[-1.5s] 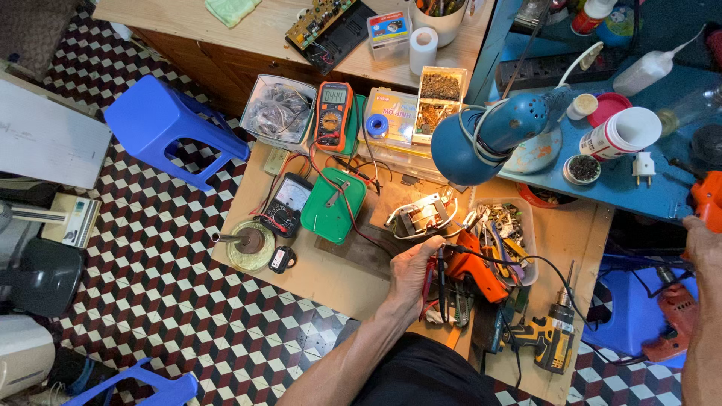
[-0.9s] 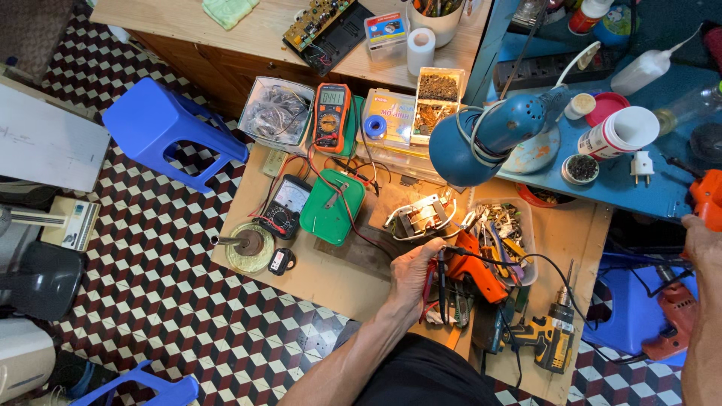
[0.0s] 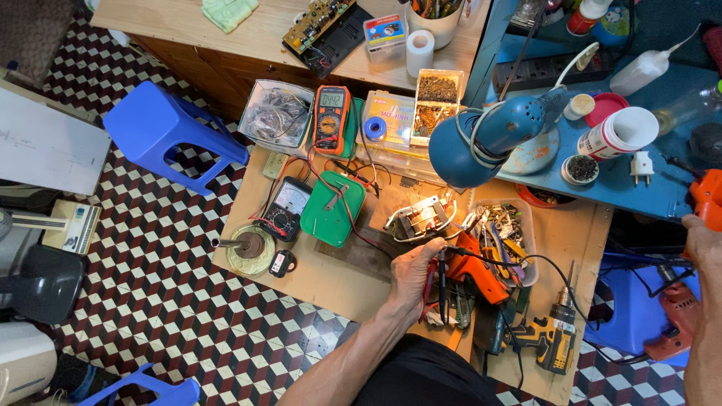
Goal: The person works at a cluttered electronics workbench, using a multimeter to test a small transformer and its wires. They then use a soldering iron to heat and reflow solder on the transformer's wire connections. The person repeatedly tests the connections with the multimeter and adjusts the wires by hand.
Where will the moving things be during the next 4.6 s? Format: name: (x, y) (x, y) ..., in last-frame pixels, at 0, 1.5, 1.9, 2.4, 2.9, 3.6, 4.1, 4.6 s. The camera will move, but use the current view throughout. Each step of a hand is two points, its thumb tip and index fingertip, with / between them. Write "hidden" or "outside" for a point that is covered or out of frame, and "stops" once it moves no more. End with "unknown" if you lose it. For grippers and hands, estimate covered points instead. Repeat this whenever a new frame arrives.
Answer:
red and black multimeter probes: (437, 283) (438, 287) (438, 287) (436, 286) (434, 281) (399, 309) (352, 267) (366, 279)
left hand: (439, 243)/(445, 253) (442, 245)/(447, 256) (440, 246)/(446, 256) (440, 245)/(448, 252) (439, 245)/(444, 256) (424, 279)/(428, 283) (364, 244)/(368, 246) (372, 250)/(378, 253)
right hand: (680, 199)/(690, 200) (681, 196)/(691, 199) (679, 195)/(694, 199) (677, 197)/(696, 202) (676, 213)/(705, 219) (462, 309)/(465, 295) outside (583, 311)/(606, 306)

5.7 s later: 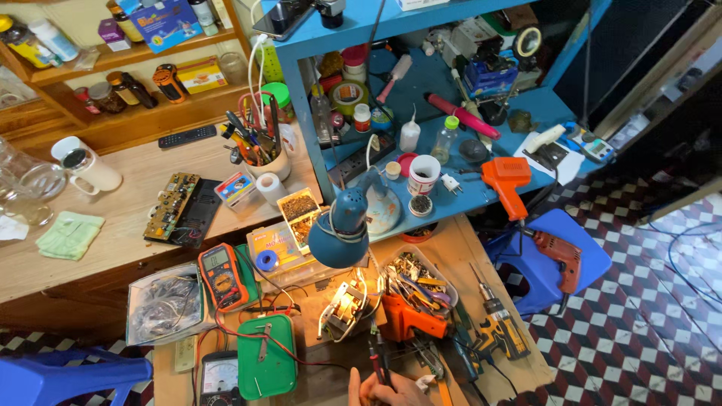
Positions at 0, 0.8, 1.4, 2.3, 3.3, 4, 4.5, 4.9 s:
orange soldering gun: (507, 179) (507, 179) (507, 179) (560, 130) (544, 95) (544, 98) (532, 95) (532, 95)
red and black multimeter probes: (378, 361) (337, 356) stops
left hand: (350, 361)/(381, 365) (368, 348)/(355, 344) (500, 323)/(492, 315) (488, 282)/(480, 277) (505, 250)/(497, 251) (503, 248)/(496, 249) (505, 258)/(498, 257) (493, 162)/(474, 163)
right hand: (377, 387)/(371, 390) (568, 403)/(562, 397) (544, 259)/(531, 263) (561, 144)/(552, 156) (548, 93)/(541, 99) (544, 103)/(542, 110) (546, 101)/(544, 95) (437, 60)/(430, 60)

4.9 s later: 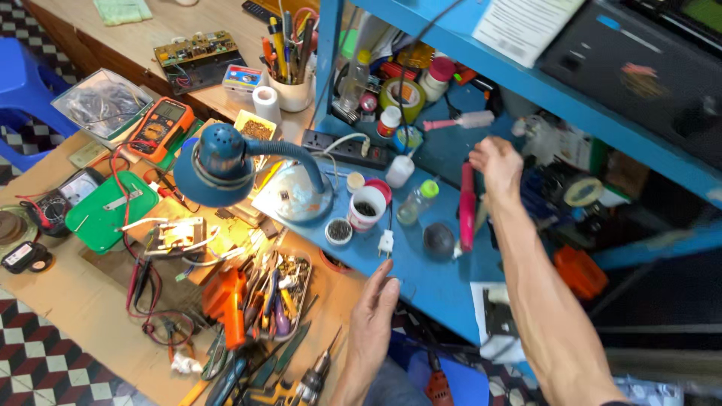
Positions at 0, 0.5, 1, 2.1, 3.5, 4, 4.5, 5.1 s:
red-orange soldering gun with wrapped black cord: hidden hidden (488, 94) (478, 138) (396, 404) outside outside outside
left hand: (389, 288)/(388, 269) (399, 185)/(398, 180) (418, 223)/(418, 205) (352, 245)/(362, 231) outside/(371, 390) outside outside outside
right hand: (487, 142)/(485, 137) (479, 92)/(477, 95) (497, 81)/(492, 86) (515, 124)/(507, 139) (432, 375)/(430, 352) outside outside outside

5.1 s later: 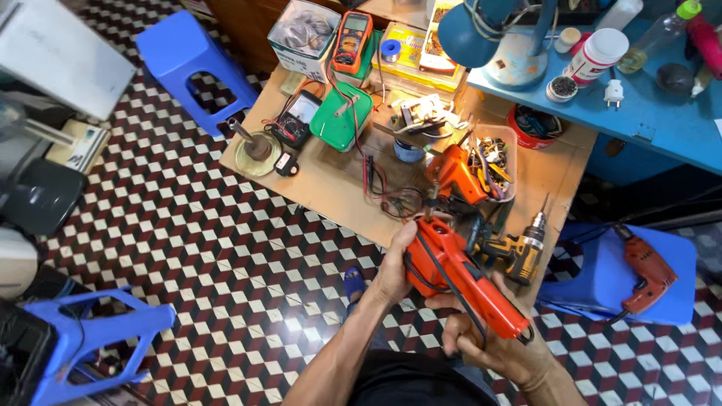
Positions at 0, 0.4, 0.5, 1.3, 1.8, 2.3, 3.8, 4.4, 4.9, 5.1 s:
red-orange soldering gun with wrapped black cord: (451, 266) (461, 205) (485, 190) (708, 149) outside outside hidden (710, 109) stops
red and black multimeter probes: (368, 174) (368, 174) (368, 174) (368, 174) (368, 174) hidden (389, 169) (411, 154) (463, 136) (459, 148)
left hand: (411, 221)/(447, 218) (432, 159)/(485, 174) (443, 179)/(501, 194) (465, 98)/(466, 113) (480, 180)/(484, 167) (507, 189)/(521, 171) (393, 171)/(379, 169) (410, 154)/(409, 152) (467, 134)/(472, 135) (452, 132)/(458, 122)
right hand: (505, 275)/(440, 291) (460, 251)/(436, 258) (475, 227)/(455, 237) (679, 194)/(681, 186) (686, 136)/(693, 138) (696, 154)/(718, 154) (474, 157)/(481, 157) (478, 142)/(476, 141) (485, 131)/(485, 126) (491, 131)/(486, 131)

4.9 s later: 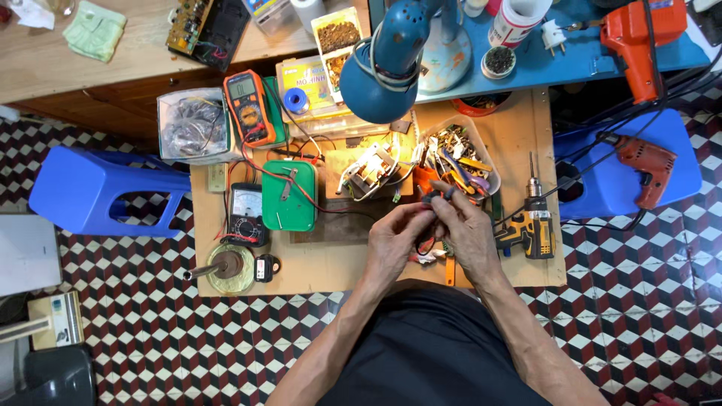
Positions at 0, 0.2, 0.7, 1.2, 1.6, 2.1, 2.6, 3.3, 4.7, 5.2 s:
red and black multimeter probes: (420, 211) (421, 220) (420, 221) (424, 213) (432, 219) (419, 224) (415, 230) (414, 237) (399, 235) (399, 235)
left hand: (423, 213)/(427, 205) (405, 209)/(404, 189) (411, 195)/(417, 193) (408, 189)/(413, 189) (414, 189)/(418, 188) (407, 186)/(417, 190) (401, 183)/(411, 187) (405, 191)/(410, 191) (388, 196)/(391, 195) (390, 193)/(391, 193)
right hand: (440, 201)/(434, 185) (446, 197)/(438, 189) (434, 198)/(431, 199) (436, 190)/(445, 179) (433, 193)/(429, 184) (418, 198)/(418, 183) (412, 202)/(414, 184) (418, 211)/(419, 190) unknown

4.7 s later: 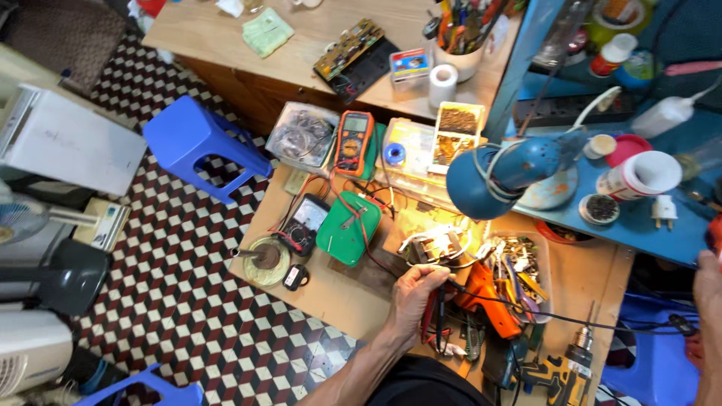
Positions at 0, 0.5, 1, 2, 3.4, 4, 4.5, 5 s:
red-orange soldering gun with wrapped black cord: hidden hidden hidden (721, 233) outside outside (719, 240) outside
red and black multimeter probes: (435, 312) (437, 312) (436, 313) (436, 312) (436, 314) (435, 315) (432, 315) (418, 317)
left hand: (443, 273)/(445, 273) (446, 271)/(446, 272) (447, 271)/(446, 271) (447, 271)/(448, 270) (448, 274)/(449, 273) (448, 275)/(449, 274) (443, 275)/(444, 275) (429, 281)/(433, 282)

